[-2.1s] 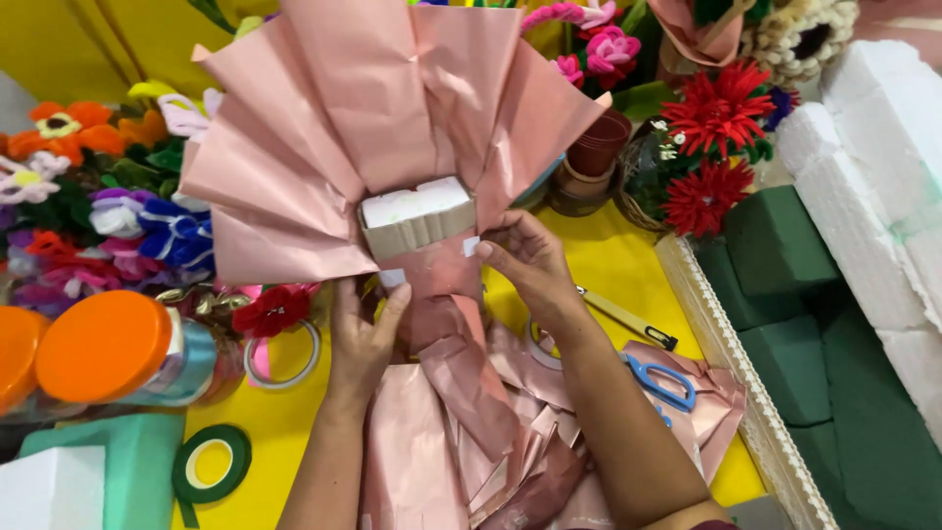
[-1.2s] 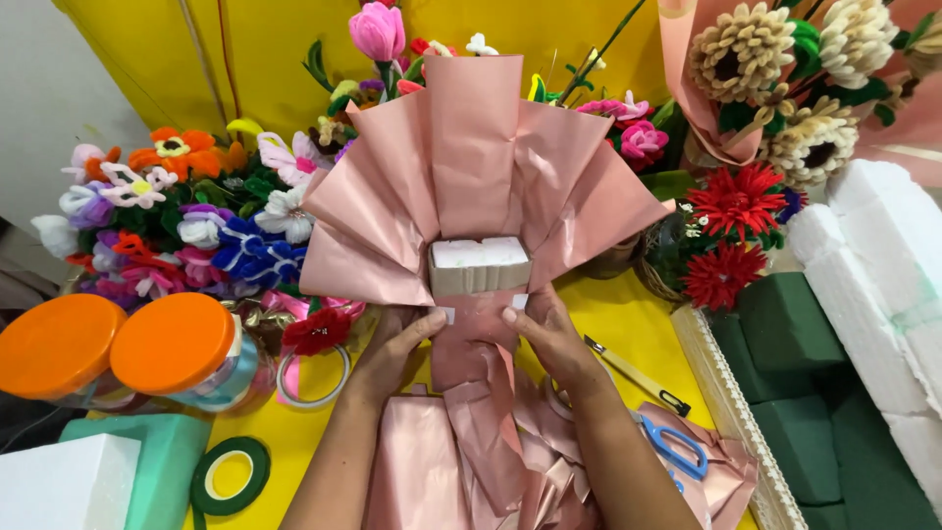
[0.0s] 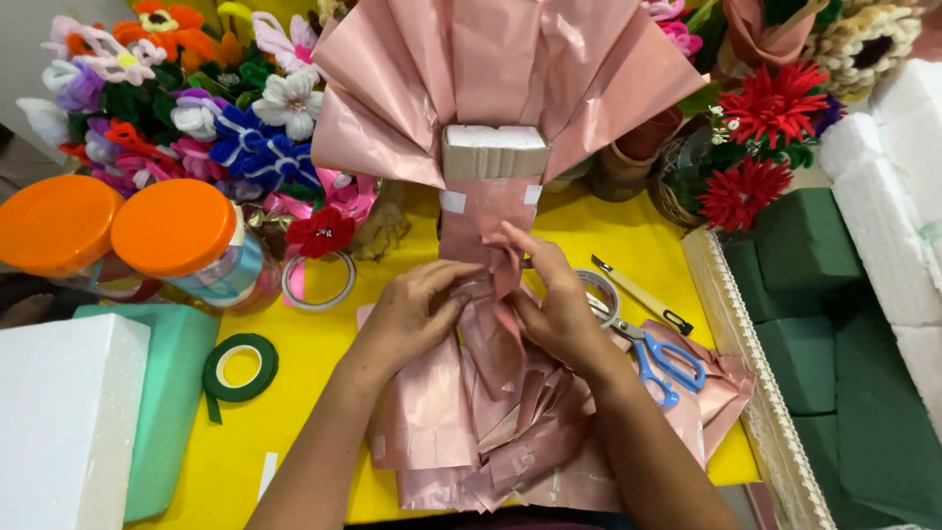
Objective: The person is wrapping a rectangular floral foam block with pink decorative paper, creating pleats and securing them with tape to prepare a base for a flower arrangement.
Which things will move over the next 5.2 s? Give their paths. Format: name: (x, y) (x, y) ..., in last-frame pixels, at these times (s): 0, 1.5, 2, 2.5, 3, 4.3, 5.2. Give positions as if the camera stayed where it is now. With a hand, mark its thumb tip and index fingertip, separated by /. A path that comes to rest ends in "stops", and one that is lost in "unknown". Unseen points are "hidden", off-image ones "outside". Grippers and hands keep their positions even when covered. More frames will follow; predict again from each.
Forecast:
pleated pink paper piece: (493, 312) (514, 283) (500, 249) (525, 299) (495, 264) (471, 266) (469, 276)
left hand: (468, 298)/(485, 270) (511, 405)/(491, 262) (465, 290)/(457, 310) (482, 328)/(478, 283) (452, 362)/(461, 292) (480, 315)/(471, 312) (493, 316)/(477, 287)
right hand: (503, 286)/(504, 219) (551, 250)/(542, 246) (563, 275)/(553, 276) (555, 312)/(549, 280) (548, 277)/(553, 272) (514, 293)/(501, 250) (486, 310)/(478, 308)

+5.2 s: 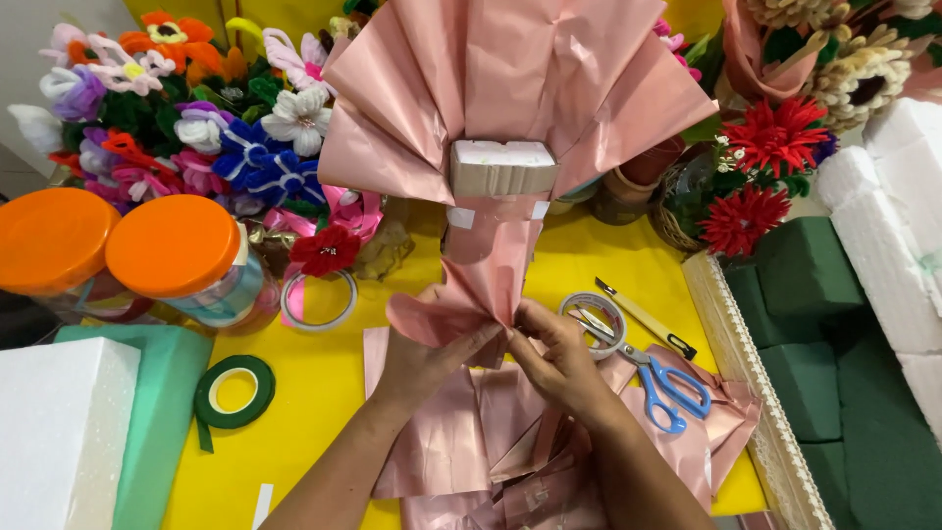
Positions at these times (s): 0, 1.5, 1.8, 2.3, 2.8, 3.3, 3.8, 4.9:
pleated pink paper piece: (474, 294) (508, 329) (503, 342) (523, 350) (487, 307) (509, 289) (506, 297) (489, 293)
left hand: (506, 336)/(488, 306) (504, 361)/(505, 354) (503, 367)/(498, 364) (517, 390)/(520, 368) (501, 342)/(493, 318) (493, 355)/(491, 302) (474, 319)/(474, 310) (481, 326)/(476, 307)
right hand: (500, 330)/(492, 328) (568, 296)/(541, 284) (531, 313)/(544, 271) (545, 324)/(564, 264) (491, 355)/(488, 306) (532, 307)/(540, 288) (539, 305)/(532, 301) (503, 332)/(505, 269)

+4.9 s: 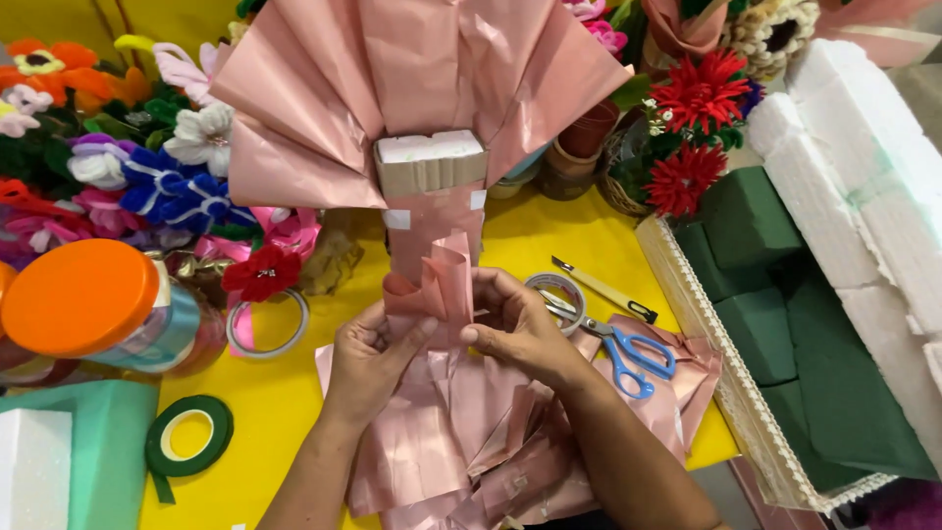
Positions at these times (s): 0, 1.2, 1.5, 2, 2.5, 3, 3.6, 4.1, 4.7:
pleated pink paper piece: (434, 294) (430, 221) (434, 218) (411, 217) (407, 205) (402, 195) (425, 217) (415, 222) (417, 222)
left hand: (432, 329)/(425, 311) (408, 245)/(371, 223) (424, 260)/(372, 250) (410, 244)/(397, 226) (441, 264)/(411, 223) (425, 240)/(405, 217) (381, 233)/(385, 233) (392, 251)/(386, 226) (410, 253)/(386, 231)
right hand: (452, 334)/(447, 268) (439, 227)/(459, 183) (445, 219)/(469, 174) (434, 228)/(447, 183) (431, 222)/(459, 170) (433, 217)/(450, 208) (452, 234)/(454, 230) (461, 238)/(488, 237) (456, 238)/(472, 224)

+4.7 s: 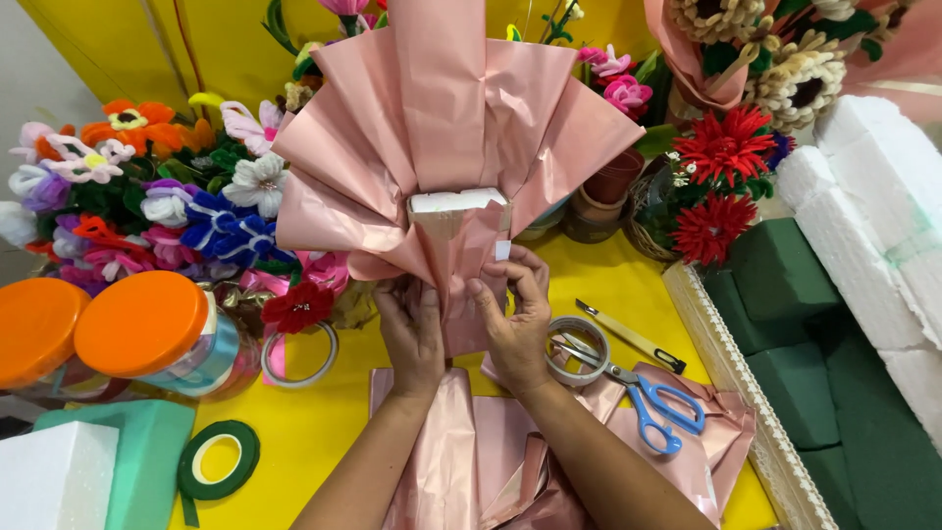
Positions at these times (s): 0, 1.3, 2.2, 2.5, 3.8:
foam block wrapped in fanned pink paper: (456, 215) (432, 234) (461, 235) (448, 238) (422, 238)
pleated pink paper piece: (437, 262) (464, 276) (486, 272) (483, 280) (475, 281)
left hand: (430, 292)/(408, 270) (427, 302)/(400, 260) (456, 296)/(429, 275) (460, 314)/(419, 269) (454, 315)/(435, 275)
right hand: (473, 280)/(489, 266) (490, 277)/(494, 280) (514, 286)/(524, 289) (509, 273)/(511, 276) (504, 270)/(514, 264)

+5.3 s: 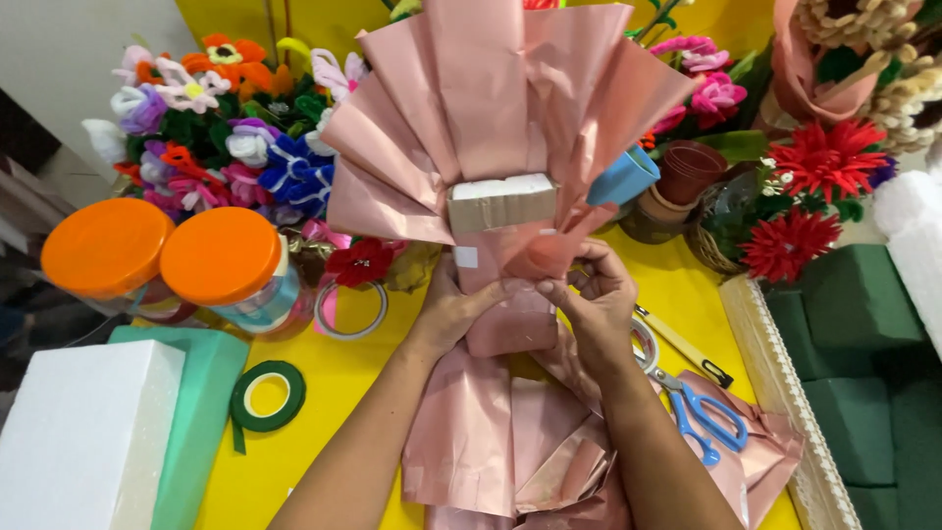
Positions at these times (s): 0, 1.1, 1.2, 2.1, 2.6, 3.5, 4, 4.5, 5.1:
foam block wrapped in fanned pink paper: (503, 208) (491, 206) (489, 209) (488, 199) (488, 197) (484, 171) stops
pleated pink paper piece: (548, 255) (529, 242) (527, 243) (533, 237) (535, 235) (542, 226) (546, 245) (549, 237) (552, 228)
small pink paper scrap: (567, 365) (567, 365) (567, 365) (567, 365) (567, 365) (657, 282) (632, 302) stops
folded pink paper strip with tape: (581, 512) (581, 512) (581, 512) (581, 512) (581, 512) (581, 512) (581, 512) (610, 382) (600, 360)
left hand: (523, 289)/(502, 241) (523, 274)/(513, 252) (522, 283)/(510, 247) (511, 277)/(489, 233) (513, 270)/(497, 233) (508, 258)/(476, 214) (500, 260)/(478, 223) (512, 257)/(484, 218) (523, 252)/(463, 209)
right hand: (536, 284)/(566, 254) (554, 272)/(566, 230) (559, 269)/(579, 218) (549, 282)/(564, 254) (607, 269)/(609, 256) (666, 288)/(664, 271) (636, 341)/(637, 307) (640, 390)/(629, 395) (609, 382)/(644, 389)

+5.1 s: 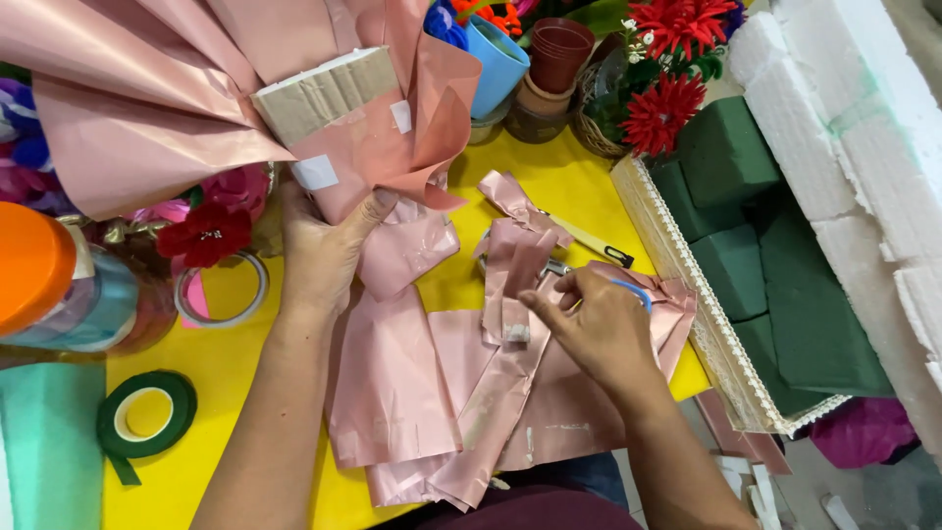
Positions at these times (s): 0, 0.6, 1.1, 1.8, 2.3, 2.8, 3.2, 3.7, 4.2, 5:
foam block wrapped in fanned pink paper: (328, 96) (332, 92) (328, 82) (368, 98) (369, 101) (359, 106) (387, 158) (393, 169) (385, 167) (407, 180)
pleated pink paper piece: (424, 147) (432, 134) (433, 125) (475, 139) (471, 139) (466, 149) (488, 186) (522, 192) (510, 179) (509, 174)
folded pink paper strip with tape: (514, 277) (509, 269) (547, 241) (569, 250) (509, 351) (510, 362) (554, 307) (488, 331) (512, 302) (457, 289)
left hand: (396, 182)/(315, 145) (400, 177)/(333, 144) (396, 172)/(338, 146) (429, 195)/(370, 164) (430, 198)/(370, 171) (425, 204)/(368, 170) (436, 253)/(383, 216) (462, 266)/(407, 245) (457, 258)/(403, 239) (447, 279)/(413, 243)
right hand: (521, 297)/(557, 294) (485, 312)/(533, 276) (552, 283)/(598, 223) (585, 287)/(608, 313) (578, 284)/(560, 267) (533, 334)/(517, 333) (566, 308)/(617, 273) (462, 391)/(517, 308) (522, 343)/(510, 324) (495, 293)/(497, 288)

